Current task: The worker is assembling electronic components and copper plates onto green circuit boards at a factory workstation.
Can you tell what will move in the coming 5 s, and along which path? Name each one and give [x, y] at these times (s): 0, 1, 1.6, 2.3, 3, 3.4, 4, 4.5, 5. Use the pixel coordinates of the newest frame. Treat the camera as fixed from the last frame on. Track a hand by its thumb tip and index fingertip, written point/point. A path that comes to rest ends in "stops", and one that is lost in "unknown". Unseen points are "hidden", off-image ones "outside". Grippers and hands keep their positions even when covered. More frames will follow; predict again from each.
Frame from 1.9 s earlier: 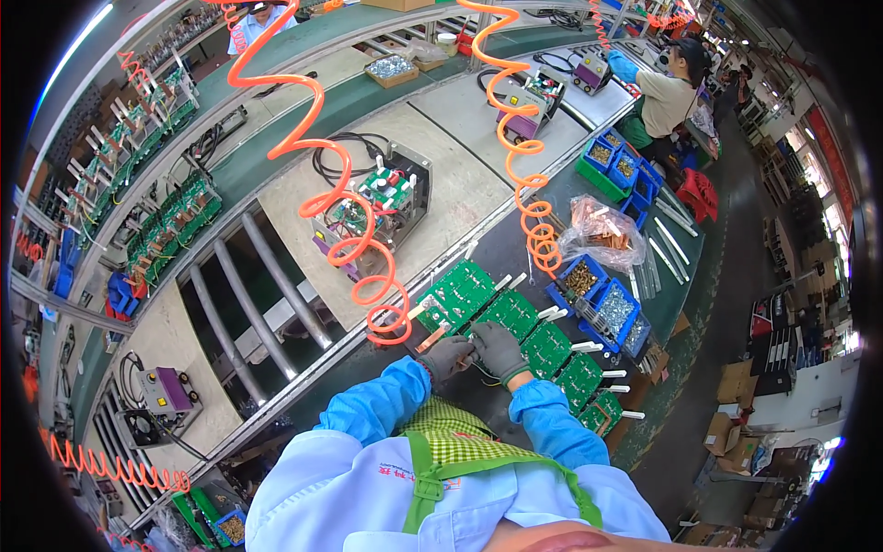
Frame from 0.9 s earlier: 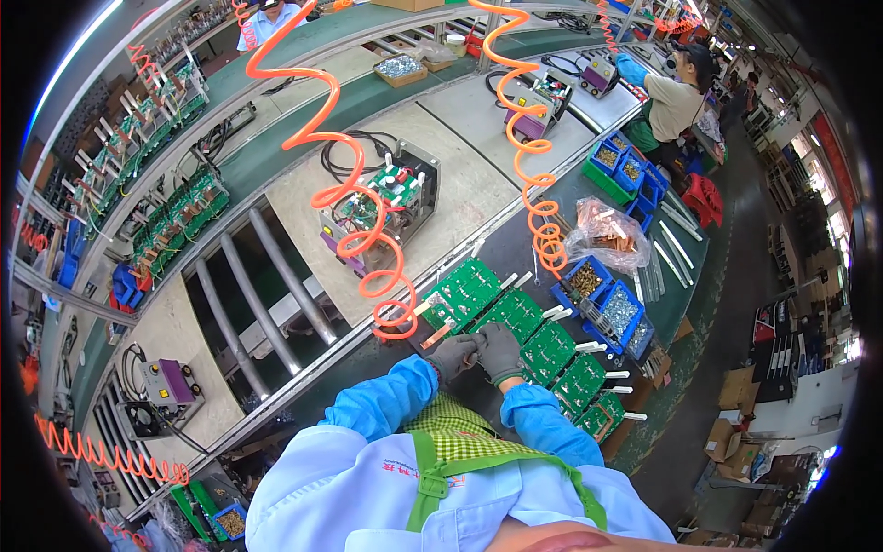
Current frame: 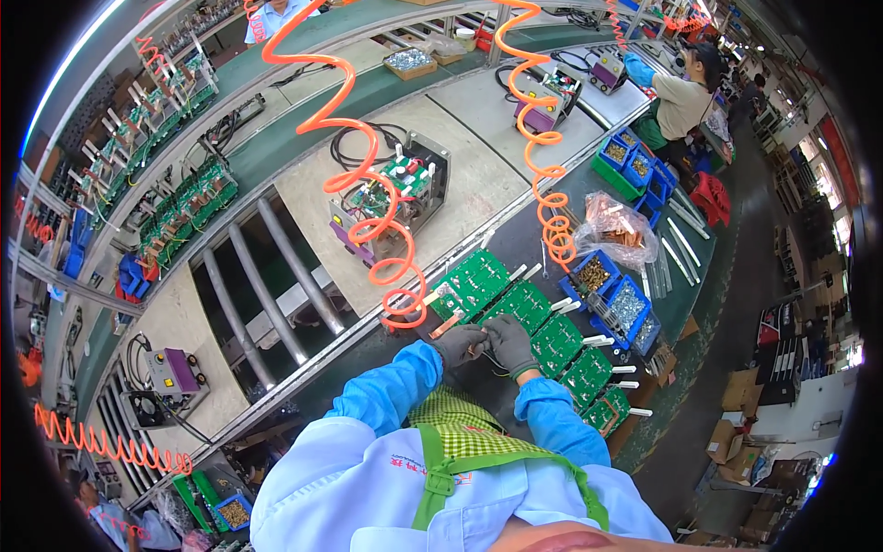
left hand: [478, 347]/[486, 344] [483, 346]/[487, 343] [482, 333]/[487, 333] [483, 336]/[488, 338] [484, 339]/[488, 341] [485, 338]/[490, 339] [483, 340]/[490, 340] [483, 340]/[487, 341] [457, 361]/[457, 355]
right hand: [488, 331]/[487, 326] [488, 330]/[490, 326] [485, 330]/[493, 320] [487, 329]/[486, 325] [486, 328]/[494, 326] [487, 326]/[495, 323] [484, 334]/[494, 323] [489, 333]/[497, 322] [553, 402]/[559, 396]

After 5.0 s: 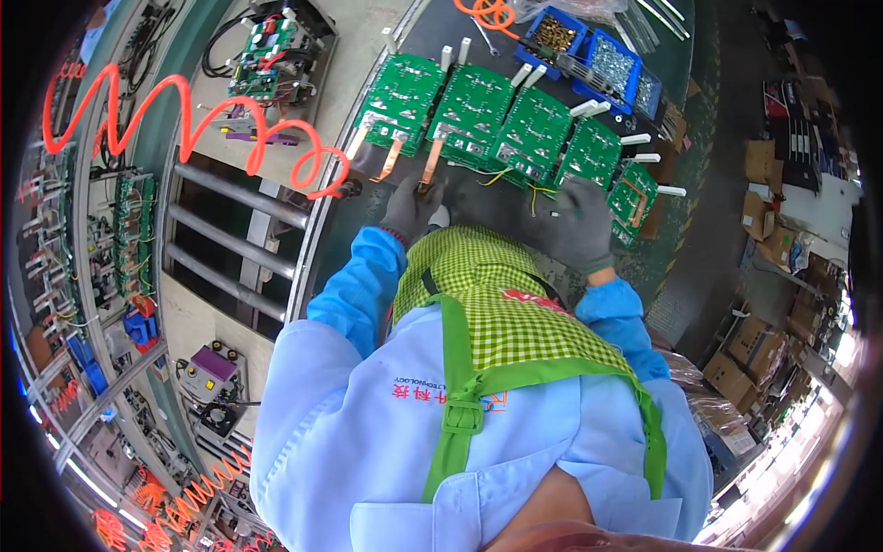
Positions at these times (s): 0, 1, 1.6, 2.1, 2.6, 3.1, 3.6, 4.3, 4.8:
bent copper strip: [639, 204] [634, 205] [529, 198] [479, 190] [471, 187] hidden hidden hidden hidden
left hand: [435, 188]/[434, 181] [456, 154]/[464, 152] [467, 154]/[476, 151] [484, 169]/[490, 164] [484, 161]/[484, 171] [463, 173]/[463, 179] [455, 167]/[458, 173] stops
right hand: [562, 200]/[567, 190] [643, 196]/[641, 187] [536, 193]/[537, 187] [479, 172]/[479, 182] [639, 112]/[626, 109] [634, 104]/[633, 98] [633, 90]/[633, 88] [631, 97]/[630, 97] [612, 73]/[612, 68]

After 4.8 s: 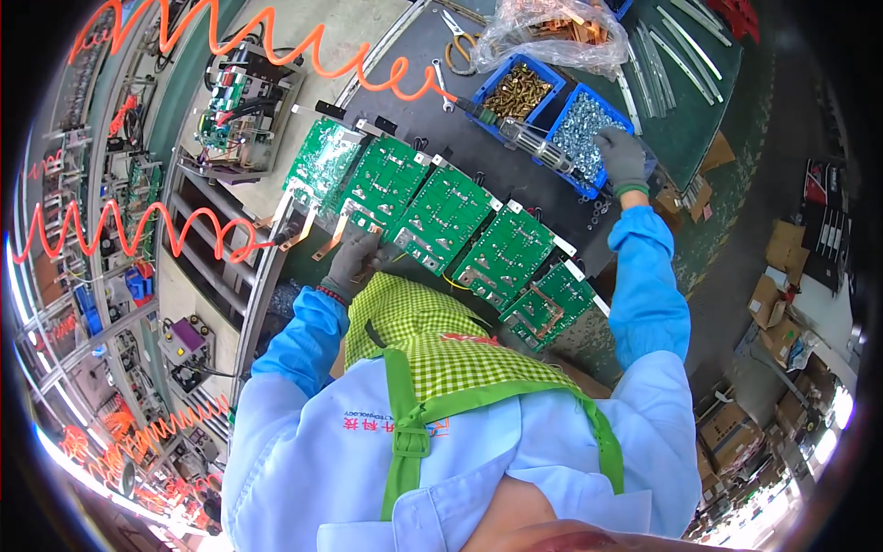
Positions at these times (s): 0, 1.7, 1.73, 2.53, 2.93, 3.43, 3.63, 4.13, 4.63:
left hand: [374, 235]/[378, 239] [405, 241]/[411, 233] [405, 239]/[411, 231] [409, 236]/[416, 230] [403, 240]/[411, 232] [406, 230]/[413, 234] [404, 225]/[410, 231] [408, 231]/[415, 234] [408, 231]/[412, 234]
right hand: [597, 139]/[601, 132] [393, 213]/[400, 208] [392, 215]/[399, 211] [396, 211]/[405, 205] [396, 226]/[398, 217] [401, 222]/[399, 210] [400, 226]/[396, 212] [394, 220]/[400, 211] [400, 224]/[407, 215]

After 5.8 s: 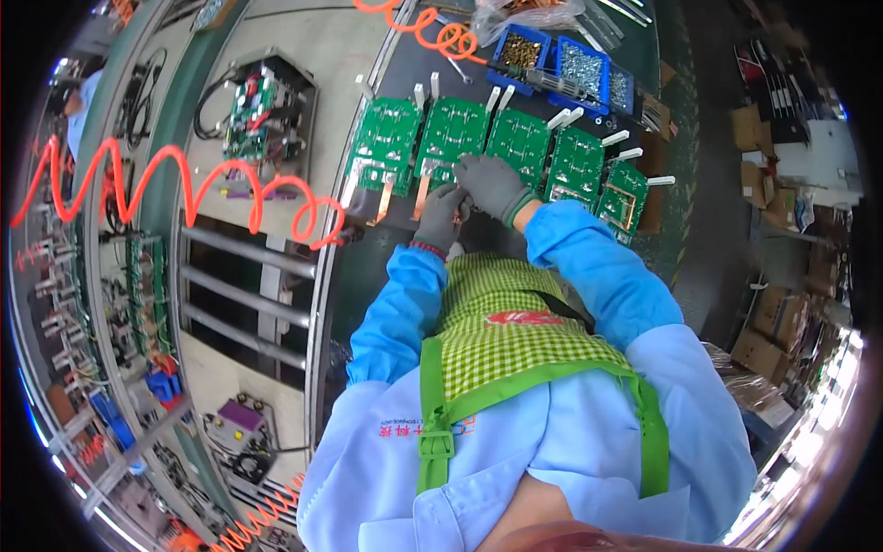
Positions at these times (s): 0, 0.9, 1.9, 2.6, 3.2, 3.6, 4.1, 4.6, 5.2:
bent copper strip: [629, 207] hidden [635, 205] [619, 201] [524, 212] [499, 199] [508, 215] [504, 218] hidden
left hand: [470, 200]/[473, 193] [451, 210]/[457, 203] [505, 195]/[511, 204] [481, 183]/[487, 183] [491, 185]/[498, 180] [489, 184]/[501, 185] [505, 183]/[507, 185] [503, 180]/[507, 185] [484, 193]/[490, 205]
right hand: [471, 183]/[464, 168] [570, 178]/[582, 164] [638, 189]/[631, 177] [622, 199]/[617, 191] [530, 209]/[527, 217] [506, 200]/[502, 205] [506, 201]/[505, 210] [502, 203]/[502, 212] [641, 92]/[639, 85]

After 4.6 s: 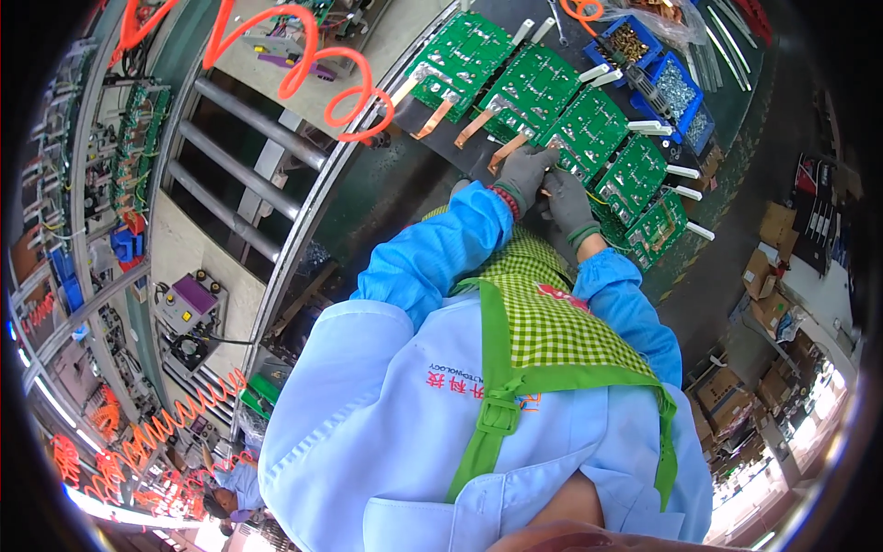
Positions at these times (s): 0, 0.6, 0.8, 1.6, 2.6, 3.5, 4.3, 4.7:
bent copper strip: [545, 190] hidden hidden hidden [520, 188] [526, 188] [534, 186] [538, 184]
left hand: [556, 152]/[555, 158] [533, 156]/[532, 170] [520, 157]/[519, 168] [522, 158]/[522, 169] [533, 157]/[531, 169] [545, 160]/[545, 166] [551, 154]/[551, 166] [552, 162]/[553, 167]
right hand: [545, 174]/[539, 181] [712, 139]/[712, 132] [682, 133]/[683, 123] [666, 107]/[659, 100] [686, 96]/[685, 94] [550, 148]/[552, 144] [552, 145]/[557, 141] [555, 152]/[555, 144]

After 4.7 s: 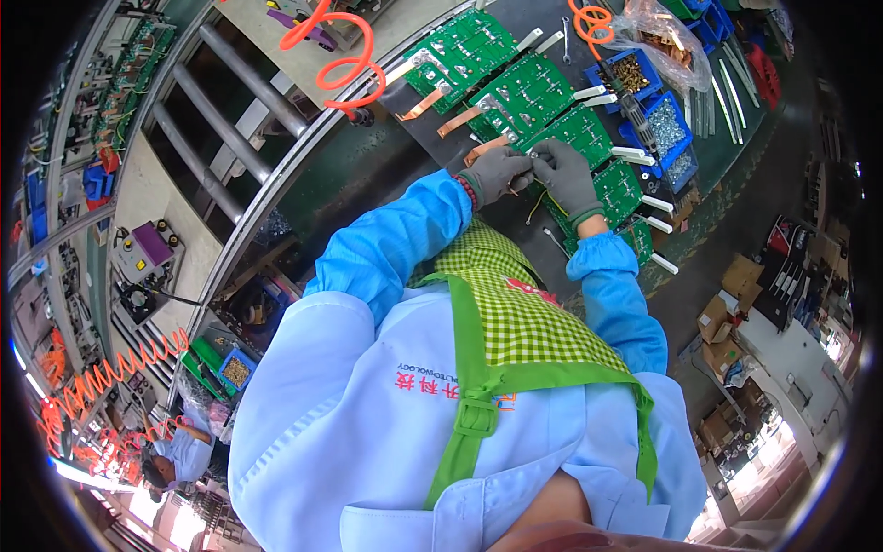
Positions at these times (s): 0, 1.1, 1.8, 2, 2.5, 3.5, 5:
left hand: [530, 170]/[530, 175] [530, 164]/[532, 172] [531, 164]/[535, 170] [530, 164]/[532, 168] [512, 178]/[516, 177] [505, 188]/[504, 173] [612, 86]/[613, 85]
right hand: [536, 160]/[536, 153] [534, 158]/[537, 150] [537, 161]/[538, 149] [536, 158]/[537, 147] [526, 162]/[528, 153] [545, 190]/[549, 183] [650, 42]/[667, 34]

